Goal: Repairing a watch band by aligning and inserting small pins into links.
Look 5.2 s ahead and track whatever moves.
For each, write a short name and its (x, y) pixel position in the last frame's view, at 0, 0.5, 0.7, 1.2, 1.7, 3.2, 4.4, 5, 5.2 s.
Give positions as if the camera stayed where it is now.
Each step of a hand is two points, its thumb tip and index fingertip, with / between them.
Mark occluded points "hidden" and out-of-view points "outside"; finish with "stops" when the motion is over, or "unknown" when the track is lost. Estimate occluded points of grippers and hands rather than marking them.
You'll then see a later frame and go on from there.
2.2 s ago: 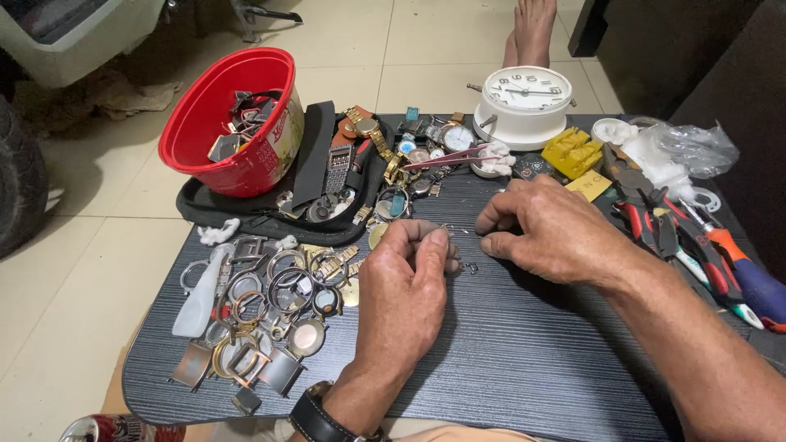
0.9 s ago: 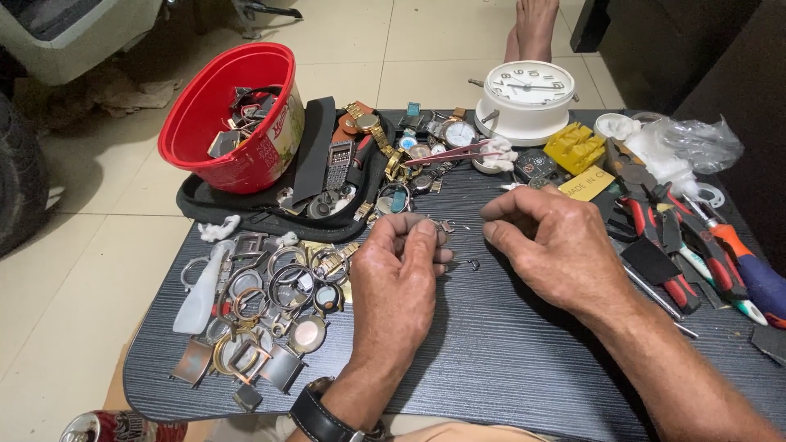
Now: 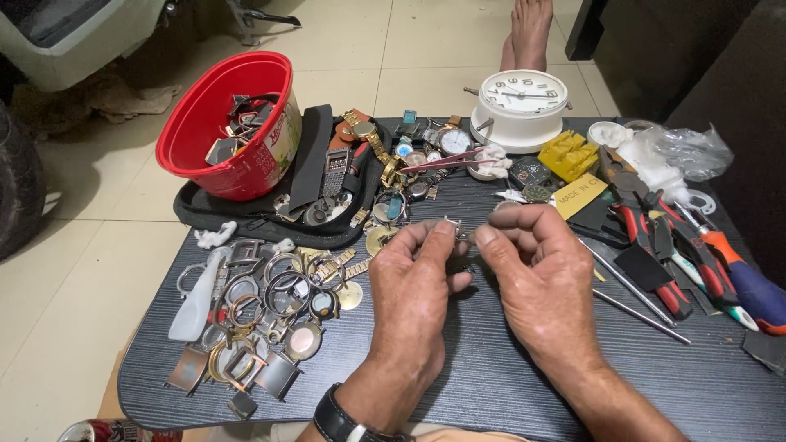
metal watch band: (457, 236) (458, 237) (459, 240) (463, 245) (457, 241) (476, 253) stops
left hand: (450, 229)/(461, 231) (451, 228)/(464, 234) (450, 228)/(464, 233) (456, 235)/(467, 242) (451, 228)/(463, 235) (471, 243)/(473, 239) (468, 246)/(475, 250) (469, 254)/(473, 251) (468, 253)/(470, 256)
right hand: (484, 241)/(490, 222) (482, 239)/(492, 219) (476, 244)/(489, 223) (480, 247)/(491, 238) (489, 245)/(469, 221) (487, 242)/(480, 255) (491, 249)/(476, 258) (485, 249)/(473, 262) (483, 258)/(474, 264)

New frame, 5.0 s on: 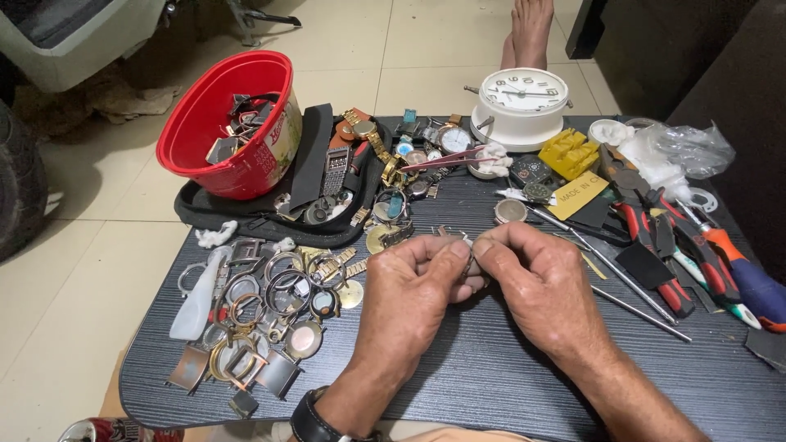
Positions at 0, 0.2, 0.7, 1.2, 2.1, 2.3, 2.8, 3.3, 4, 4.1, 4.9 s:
metal watch band: (472, 254) (470, 255) (454, 243) (456, 242) (460, 243) (459, 244) (458, 248) (459, 259) (455, 270) (455, 273) (466, 259)
small watchmaker's hammer: (607, 295) (607, 295) (607, 295) (607, 295) (607, 295) (607, 295) (607, 295) (607, 295) (592, 288) (591, 289) (586, 286)
left hand: (468, 254)/(472, 251) (467, 253)/(469, 256) (442, 235)/(456, 237) (447, 231)/(459, 237) (455, 240)/(461, 241) (454, 241)/(462, 243) (450, 237)/(466, 244) (456, 253)/(468, 255) (467, 276)/(462, 277) (468, 277)/(460, 280) (467, 263)/(463, 263)
right hand: (484, 249)/(472, 262) (482, 258)/(473, 264) (489, 254)/(486, 228) (470, 251)/(469, 237) (472, 255)/(469, 251) (468, 261)/(469, 240) (473, 259)/(466, 249) (469, 269)/(453, 248) (543, 248)/(546, 238) (540, 269)/(553, 259) (525, 267)/(535, 255)

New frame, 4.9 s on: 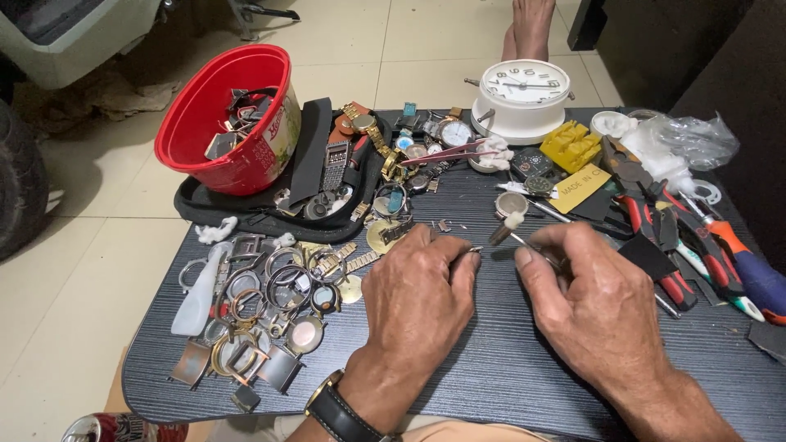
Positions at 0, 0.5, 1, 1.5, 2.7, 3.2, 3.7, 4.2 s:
metal watch band: (467, 254) (468, 260) (468, 260) (466, 259) (463, 252) (405, 245) (428, 252) (442, 238)
small watchmaker's hammer: (587, 280) (572, 284) (569, 286) (568, 288) (603, 283) stops
left hand: (468, 259)/(464, 258) (470, 266)/(466, 263) (472, 269)/(469, 261) (472, 268)/(466, 265) (465, 267)/(474, 250) (387, 231)/(395, 231) (414, 238)/(423, 240) (447, 247)/(451, 248)
right hand: (526, 262)/(536, 250) (523, 258)/(518, 255) (517, 263)/(515, 263) (515, 265)/(512, 265) (481, 265)/(468, 248) (441, 253)/(437, 248) (455, 244)/(455, 246) (470, 245)/(464, 232)

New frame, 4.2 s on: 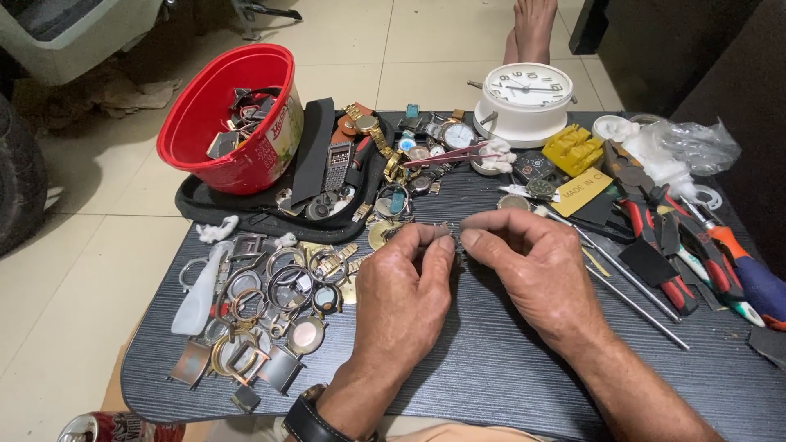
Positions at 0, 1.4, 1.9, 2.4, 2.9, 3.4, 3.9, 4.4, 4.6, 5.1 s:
metal watch band: (442, 237) (459, 246) (434, 245) (404, 230) (406, 230) (404, 231) (407, 231) (428, 240) (432, 238) (455, 230)
small metal band link: (446, 226) (446, 226) (446, 226) (446, 226) (439, 225) (441, 226) (443, 227) (452, 226) (453, 228) (462, 222)
left hand: (447, 246)/(451, 247) (447, 251)/(453, 258) (428, 237)/(434, 238) (393, 219)/(400, 223) (385, 216)/(397, 222) (384, 217)/(396, 223) (390, 217)/(402, 225) (409, 223)/(422, 233) (413, 223)/(427, 234) (448, 222)/(459, 230)
right hand: (470, 245)/(465, 232) (476, 243)/(483, 229) (472, 234)/(479, 216) (468, 241)/(462, 232) (455, 231)/(444, 223) (450, 237)/(442, 224) (455, 245)/(452, 233) (463, 242)/(463, 225) (462, 245)/(462, 229) (471, 228)/(460, 207)

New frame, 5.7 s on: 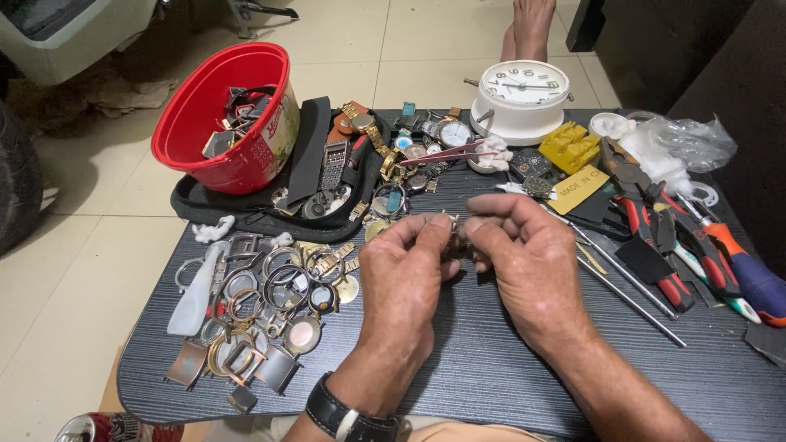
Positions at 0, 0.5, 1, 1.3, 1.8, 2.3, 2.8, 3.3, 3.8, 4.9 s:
metal watch band: (456, 233) (452, 232) (450, 231) (450, 231) (452, 231) (450, 239) (452, 247) (457, 253) (465, 252) (465, 255)
small watchmaker's hammer: (601, 280) (601, 280) (601, 280) (601, 280) (601, 280) (601, 280) (601, 280) (596, 270) (569, 284) (593, 275)
left hand: (446, 225)/(457, 226) (441, 218)/(457, 231) (441, 218)/(456, 228) (439, 219)/(454, 230) (443, 219)/(454, 227) (442, 222)/(455, 235) (450, 253)/(474, 263) (452, 273)/(450, 274) (467, 268)/(458, 271) (465, 262)/(459, 267)
right hand: (473, 231)/(469, 208) (468, 231)/(477, 208) (466, 232)/(474, 210) (468, 231)/(479, 210) (468, 231)/(477, 214) (460, 239)/(461, 220) (464, 248)/(461, 245) (552, 245)/(570, 241) (529, 259)/(532, 261) (552, 236)/(559, 242)

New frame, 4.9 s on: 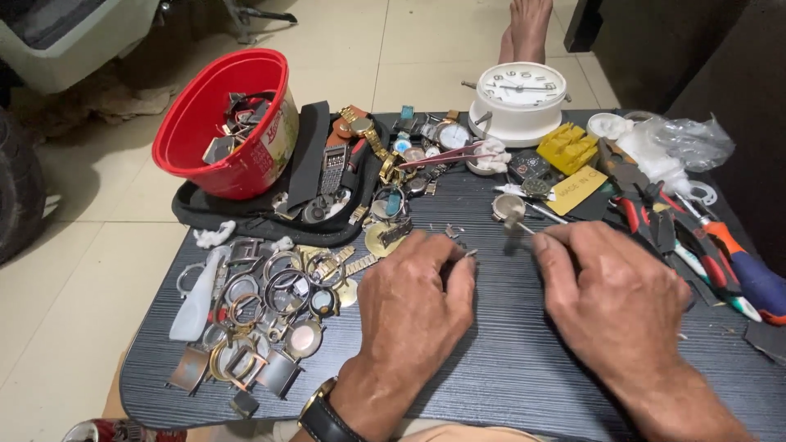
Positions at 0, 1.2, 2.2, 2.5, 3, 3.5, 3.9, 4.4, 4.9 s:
metal watch band: (463, 258) (431, 246) (455, 245) (453, 244) (451, 243) (423, 253) (423, 250) (436, 239) (444, 237)
left hand: (463, 264)/(457, 269) (413, 236)/(430, 237) (440, 242)/(455, 247) (445, 245)/(454, 242) (445, 246)/(453, 244) (408, 236)/(417, 238) (398, 237)/(414, 241) (417, 229)/(434, 236) (428, 234)/(446, 240)
right hand: (549, 237)/(556, 243) (459, 236)/(459, 234) (476, 230)/(485, 205) (466, 236)/(464, 217) (463, 248)/(457, 228) (447, 234)/(446, 226) (443, 234)/(442, 246) (469, 223)/(460, 213) (461, 242)/(474, 213)

